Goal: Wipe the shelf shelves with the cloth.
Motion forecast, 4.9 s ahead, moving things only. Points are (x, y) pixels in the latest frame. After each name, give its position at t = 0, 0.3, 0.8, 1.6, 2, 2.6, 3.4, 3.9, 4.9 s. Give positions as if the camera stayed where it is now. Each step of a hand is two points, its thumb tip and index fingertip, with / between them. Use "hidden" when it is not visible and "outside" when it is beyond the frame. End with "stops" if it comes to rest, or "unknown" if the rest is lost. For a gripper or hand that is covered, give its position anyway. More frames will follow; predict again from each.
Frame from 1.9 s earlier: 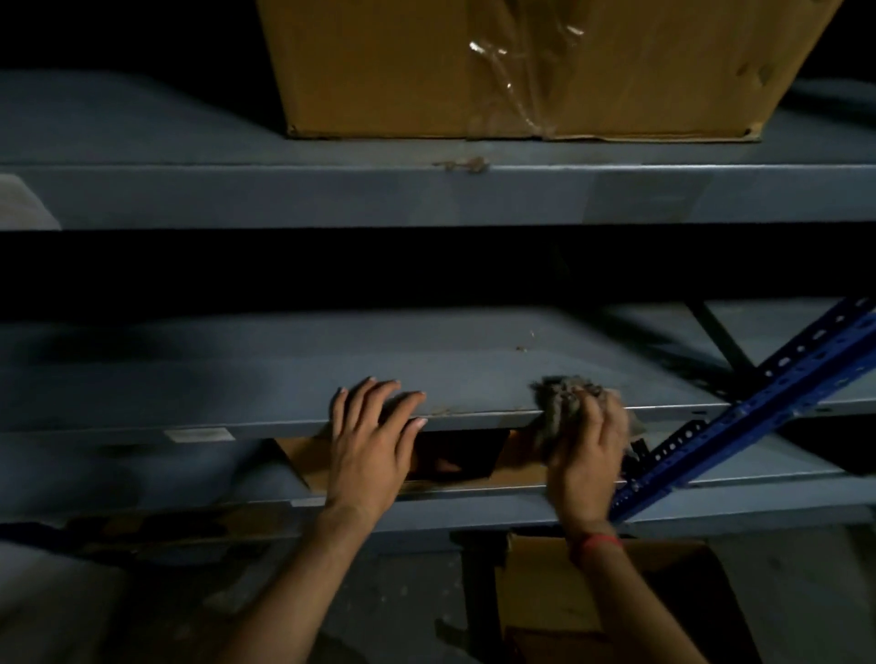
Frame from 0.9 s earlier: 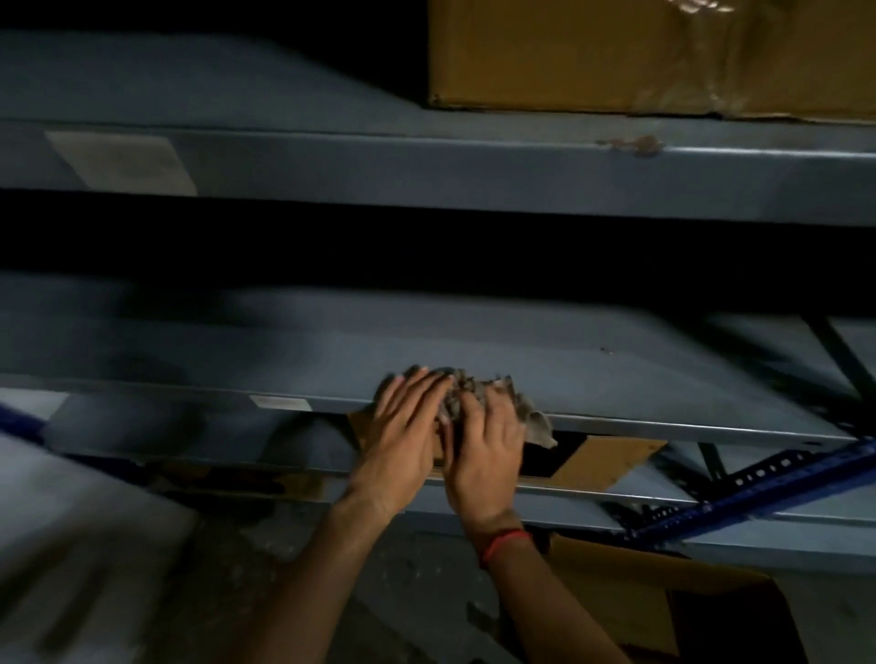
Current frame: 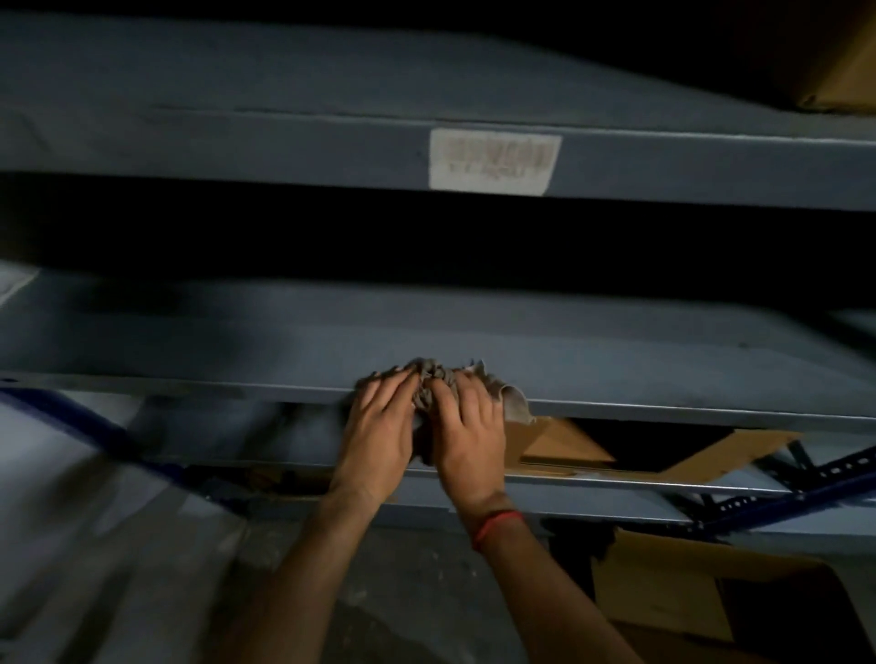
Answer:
grey cleaning cloth: (463, 383) (534, 392) (406, 381) (381, 382) (359, 396) (245, 385) (176, 384) (55, 369) outside
left hand: (407, 404)/(415, 371) (374, 399)/(363, 369) (355, 399)/(355, 370) (226, 383)/(211, 356) (228, 388)/(217, 356) (154, 378)/(161, 353) (64, 376)/(72, 355) outside outside
right hand: (438, 417)/(439, 378) (525, 426)/(543, 385) (381, 415)/(375, 379) (368, 419)/(364, 377) (369, 419)/(372, 377) (266, 416)/(246, 371) (194, 405)/(175, 362) (43, 397)/(5, 368) outside

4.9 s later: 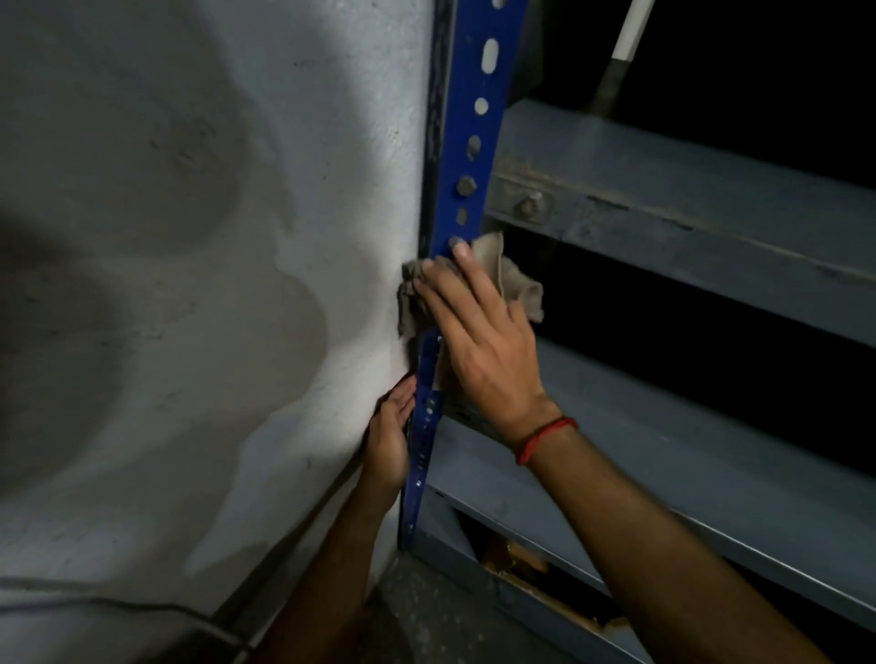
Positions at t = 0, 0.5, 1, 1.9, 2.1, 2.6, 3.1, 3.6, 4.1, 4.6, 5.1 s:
grey cleaning cloth: (468, 290) (476, 264) (484, 387) (481, 361) (477, 348) (473, 342) (494, 378) (592, 382) (577, 370) (538, 390) (604, 439)
left hand: (401, 395)/(422, 376) (403, 384)/(425, 373) (438, 418)/(432, 372) (469, 437)/(466, 391) (457, 437)/(458, 381) (471, 449)/(467, 392) (480, 444)/(460, 390) (501, 409)/(493, 391) (496, 403)/(492, 377) (514, 416)/(500, 389) (539, 447)/(499, 390)
right hand: (453, 305)/(430, 269) (464, 262)/(442, 218) (481, 412)/(482, 381) (464, 397)/(460, 380) (452, 380)/(454, 331) (456, 351)/(456, 341) (482, 405)/(479, 375) (589, 386)/(604, 382) (575, 358)/(592, 356) (533, 396)/(549, 379) (582, 461)/(613, 441)

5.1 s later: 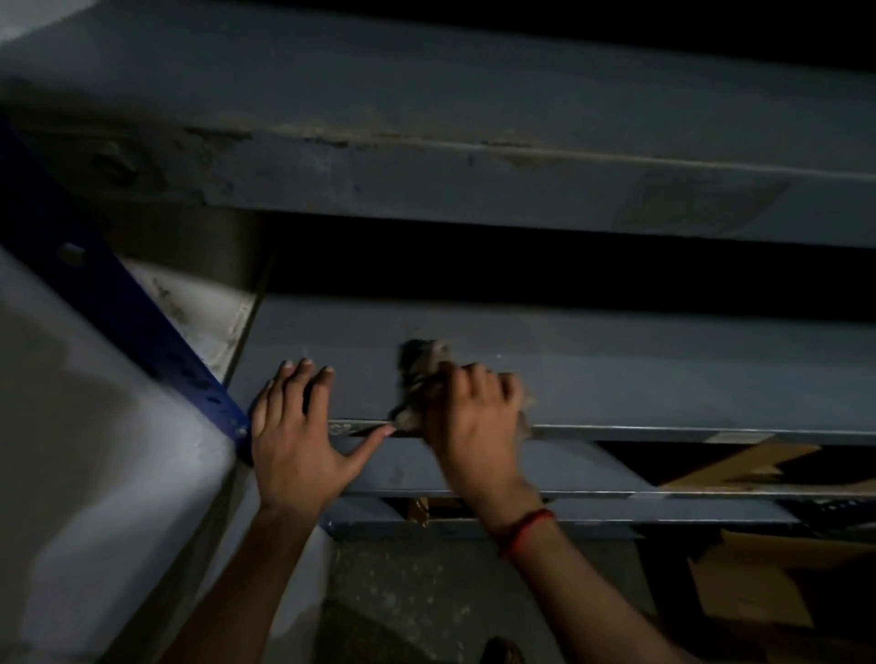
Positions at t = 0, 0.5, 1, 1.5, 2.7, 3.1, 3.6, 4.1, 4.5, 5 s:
grey cleaning cloth: (441, 383) (531, 339) (499, 344) (545, 401) (625, 360) (607, 377) (688, 398) (713, 365) (621, 363) (663, 392)
left hand: (379, 423)/(320, 379) (390, 426)/(320, 379) (468, 427)/(427, 354) (470, 423)/(431, 355) (525, 432)/(472, 357) (594, 435)/(547, 366) (620, 434)/(553, 365) stops
right hand: (426, 417)/(450, 382) (523, 351)/(545, 331) (505, 340)/(501, 328) (531, 424)/(527, 399) (621, 360)/(622, 349) (579, 401)/(571, 380) (666, 424)/(673, 393) (717, 376)/(729, 355) (626, 351)/(619, 343) (637, 434)/(643, 378)

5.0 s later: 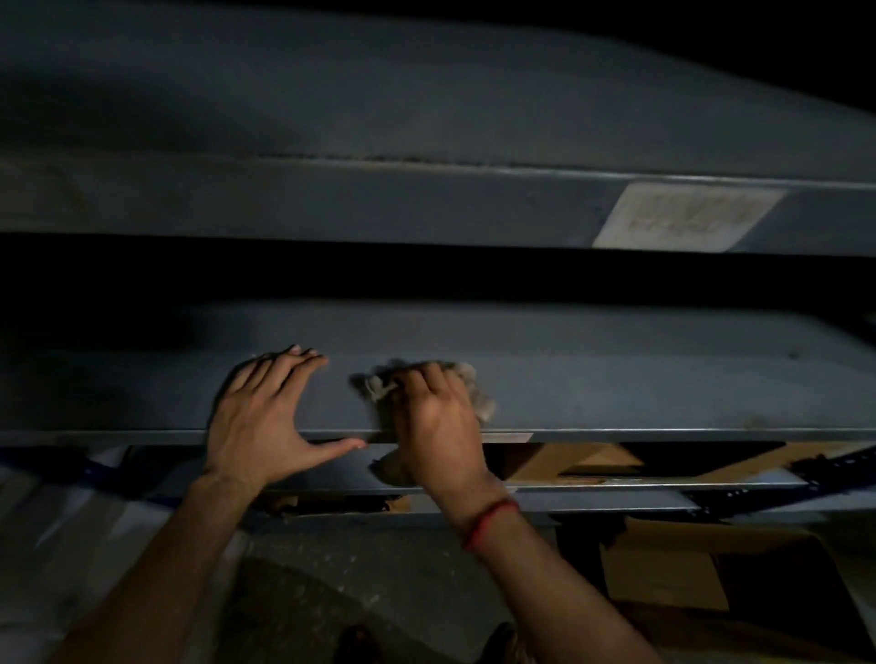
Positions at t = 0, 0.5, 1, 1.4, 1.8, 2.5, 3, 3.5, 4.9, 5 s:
grey cleaning cloth: (422, 390) (566, 403) (569, 356) (564, 404) (601, 367) (621, 372) (585, 360) (632, 376) (670, 386) (713, 373)
left hand: (362, 442)/(315, 363) (514, 448)/(462, 353) (530, 441)/(468, 360) (522, 439)/(475, 358) (535, 441)/(476, 357) (536, 444)/(476, 357) (537, 443)/(478, 359) (615, 440)/(567, 350) (672, 441)/(590, 363) (690, 439)/(591, 361)
right hand: (386, 435)/(399, 376) (557, 418)/(561, 392) (571, 331)/(566, 329) (547, 418)/(550, 389) (610, 360)/(609, 342) (630, 367)/(628, 348) (585, 338)/(580, 335) (590, 381)/(577, 373) (678, 366)/(661, 353) (723, 350)/(710, 341)

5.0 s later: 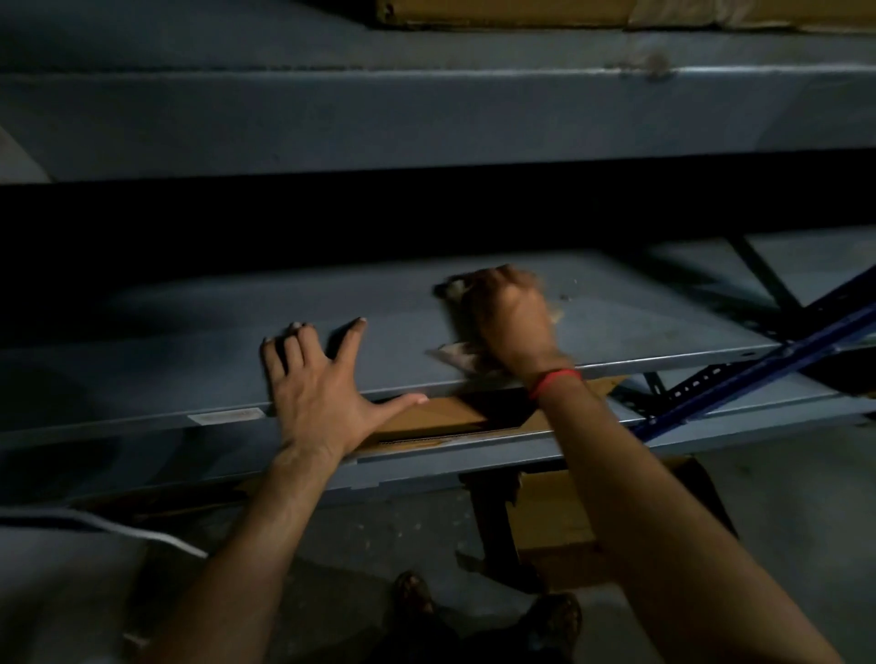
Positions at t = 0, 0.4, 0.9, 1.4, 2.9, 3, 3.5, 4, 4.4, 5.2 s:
grey cleaning cloth: (482, 323) (437, 347) (593, 350) (638, 297) (696, 333) (662, 333) (709, 342) (729, 339) (666, 359) outside
left hand: (423, 394)/(348, 324) (421, 399)/(367, 325) (528, 386)/(469, 318) (566, 383)/(487, 306) (624, 372)/(592, 318) (615, 368)/(594, 322) (625, 372)/(593, 317) (629, 373)/(591, 315) (598, 383)/(607, 298) outside
right hand: (484, 298)/(482, 290) (420, 357)/(421, 333) (571, 373)/(584, 341) (650, 285)/(645, 272) (658, 367)/(689, 315) (624, 371)/(642, 314) (678, 358)/(693, 324) (726, 358)/(743, 325) (632, 360)/(617, 330) outside

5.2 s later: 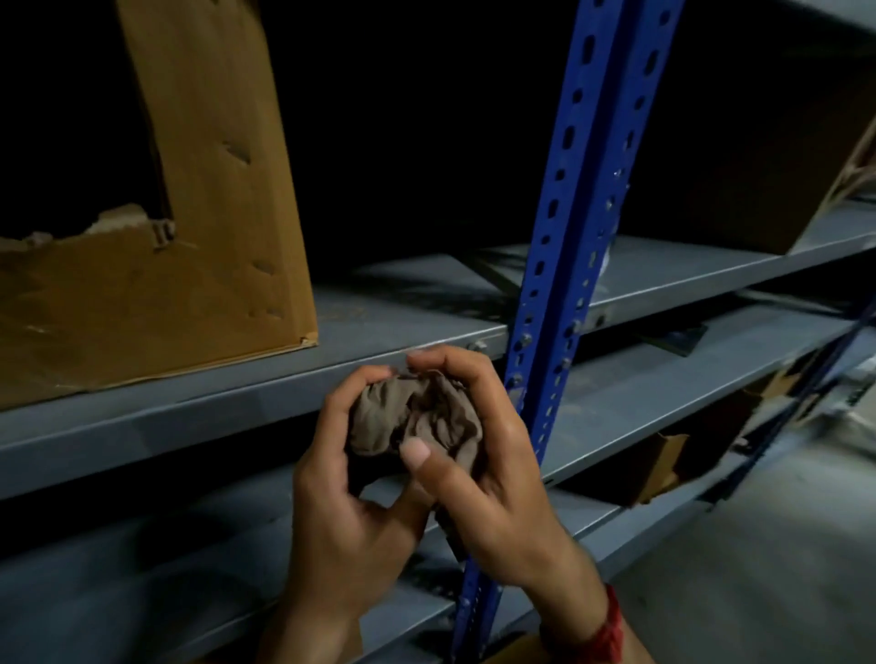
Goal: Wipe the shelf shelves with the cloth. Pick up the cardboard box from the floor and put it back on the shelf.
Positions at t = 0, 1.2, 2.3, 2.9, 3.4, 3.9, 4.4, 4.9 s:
grey cleaning cloth: (415, 418) (638, 213) (644, 352) hidden hidden hidden hidden hidden
open empty cardboard box: (517, 650) (517, 650) (517, 650) (517, 650) (517, 650) outside outside outside
left hand: (442, 462)/(392, 372) (652, 284)/(657, 245) (386, 490)/(378, 465) outside outside outside outside outside
right hand: (410, 430)/(415, 357) (616, 223)/(633, 192) (491, 425)/(503, 406) outside outside outside outside outside

